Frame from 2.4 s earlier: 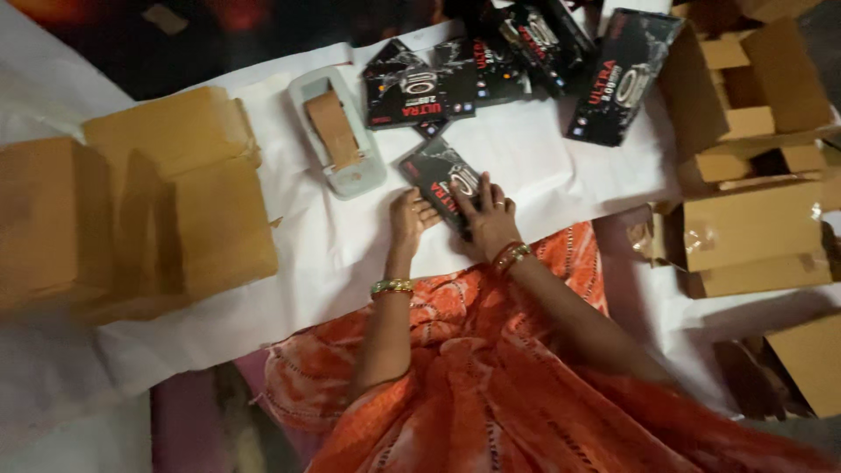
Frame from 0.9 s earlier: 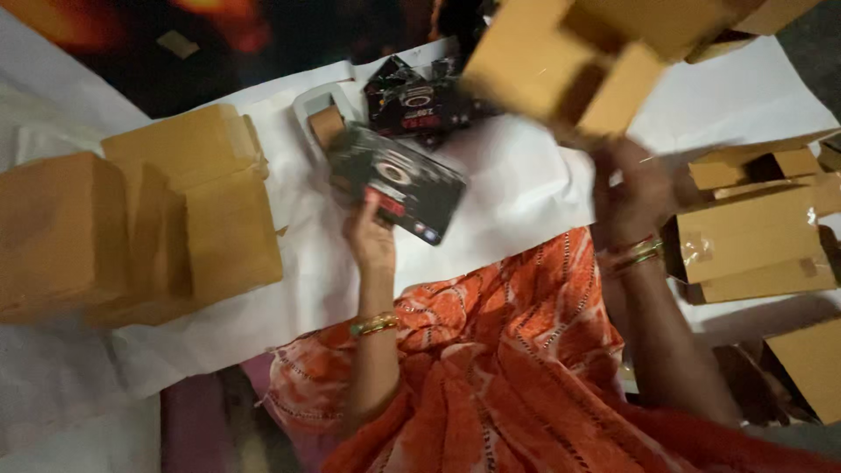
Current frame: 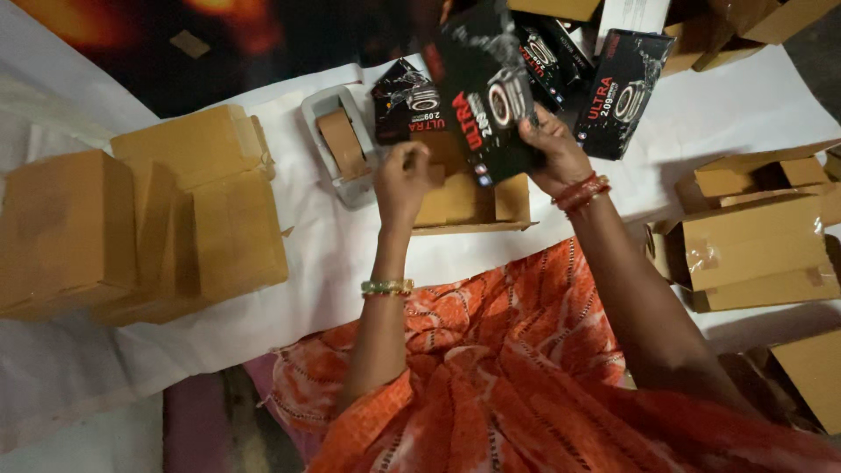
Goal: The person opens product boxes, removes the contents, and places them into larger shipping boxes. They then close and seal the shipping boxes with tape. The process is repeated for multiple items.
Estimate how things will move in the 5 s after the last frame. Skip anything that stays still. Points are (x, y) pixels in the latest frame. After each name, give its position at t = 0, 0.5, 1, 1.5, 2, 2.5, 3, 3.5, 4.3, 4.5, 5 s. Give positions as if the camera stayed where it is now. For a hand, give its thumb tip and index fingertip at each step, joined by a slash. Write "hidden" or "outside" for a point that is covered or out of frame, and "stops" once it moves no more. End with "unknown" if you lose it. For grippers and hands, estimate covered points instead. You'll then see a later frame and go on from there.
black ULTRA smartwatch box: (486, 95) (463, 127) (461, 180) (486, 187) (485, 208) (484, 204) (483, 206) (482, 201) (484, 199) (474, 200) (482, 201)
small brown cardboard shipping box: (470, 191) (476, 197) (483, 205) (495, 194) (483, 194) (485, 194) (483, 194) (480, 192) stops
left hand: (428, 148)/(422, 144) (435, 204)/(420, 186) (444, 182)/(433, 172) (421, 195)/(419, 186) (423, 204)/(428, 196) (426, 203)/(419, 197) (422, 202)/(417, 197) (419, 198)/(419, 189) (420, 199)/(415, 189) (421, 196)/(414, 189) (462, 197)/(435, 194)
right hand: (521, 125)/(508, 106) (478, 152)/(470, 134) (490, 182)/(471, 168) (504, 189)/(490, 165) (506, 202)/(487, 187) (470, 214)/(457, 187) (477, 222)/(439, 186) (440, 222)/(435, 174) (444, 201)/(429, 183) (486, 201)/(479, 197) (498, 187)/(495, 179)

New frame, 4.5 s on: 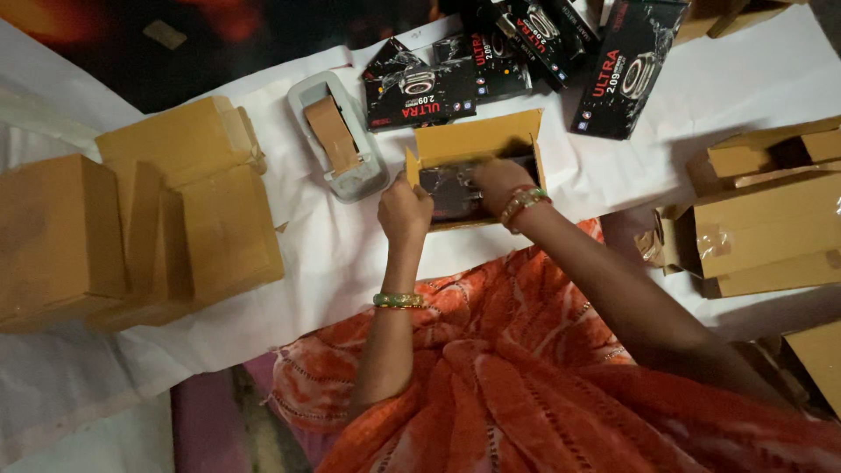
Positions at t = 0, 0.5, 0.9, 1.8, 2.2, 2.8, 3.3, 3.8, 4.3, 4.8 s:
small brown cardboard shipping box: (476, 176) (480, 176) (485, 178) (483, 191) (482, 188) (479, 188) (472, 186) (475, 182) (474, 177) (473, 174)
left hand: (418, 188)/(411, 180) (460, 189)/(432, 185) (452, 226)/(431, 176) (453, 219)/(432, 162) (463, 224)/(433, 172) (470, 216)/(442, 165) (505, 235)/(482, 180) (509, 217)/(479, 163) (502, 214)/(479, 162) (498, 214)/(475, 161)
right hand: (485, 190)/(479, 185) (498, 176)/(494, 168) (529, 213)/(534, 170) (532, 197)/(556, 160) (532, 192)/(554, 170) (534, 193)/(536, 162) (522, 188)/(526, 160) (360, 166)/(373, 149) (360, 162)/(356, 149) (357, 191)/(364, 192)

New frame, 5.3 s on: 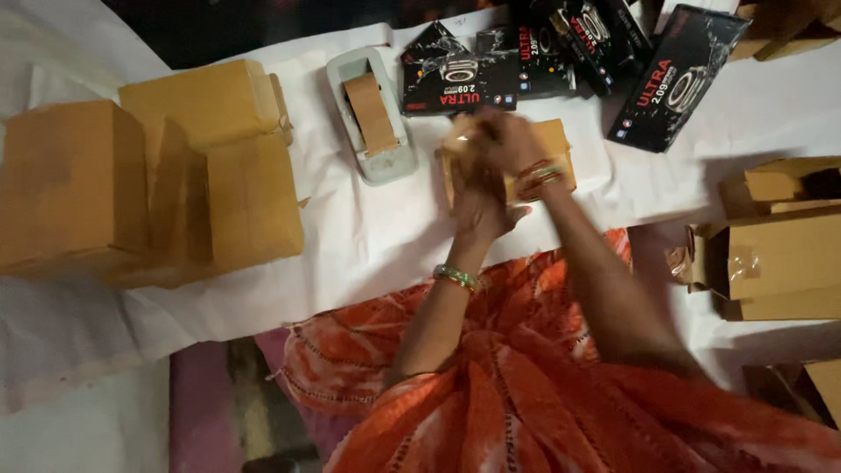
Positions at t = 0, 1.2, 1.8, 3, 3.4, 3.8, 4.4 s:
strip of brown packing tape: (461, 134) (459, 156) hidden hidden hidden hidden hidden
left hand: (524, 213)/(495, 156) (492, 167)/(450, 131) (470, 165)/(428, 150) (445, 205)/(467, 170) (470, 195)/(468, 173) (475, 195)/(466, 175) (468, 179)/(445, 183)
right hand: (471, 137)/(473, 124) (483, 197)/(487, 157) (530, 147)/(558, 115) (576, 138)/(576, 130) (478, 185)/(474, 152) (493, 185)/(497, 149) (521, 183)/(561, 145)

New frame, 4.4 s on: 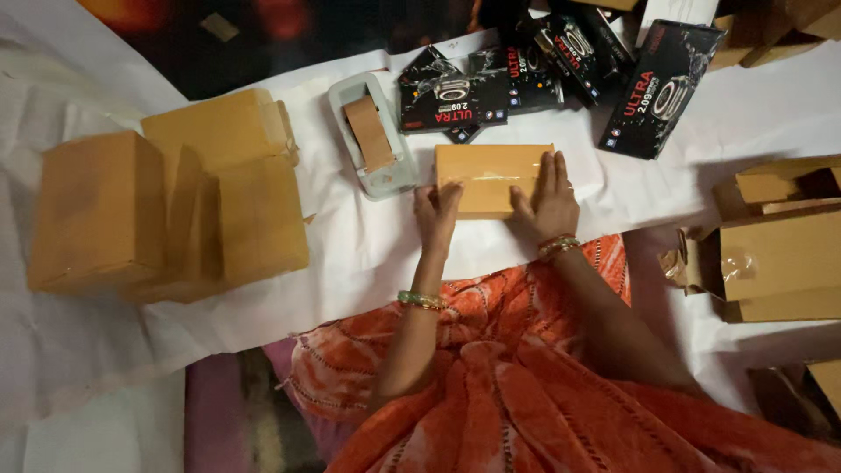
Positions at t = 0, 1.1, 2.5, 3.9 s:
small brown cardboard shipping box: (494, 180) (236, 191) (241, 200) (241, 200)
black ULTRA smartwatch box: (660, 89) (660, 89) (661, 89) (498, 167)
left hand: (463, 187)/(442, 192) (254, 212)/(243, 243) (469, 200)/(464, 190) (487, 197)/(486, 193)
right hand: (514, 189)/(552, 151) (576, 170)/(580, 157) (600, 128)/(692, 101) (499, 216)/(523, 169)

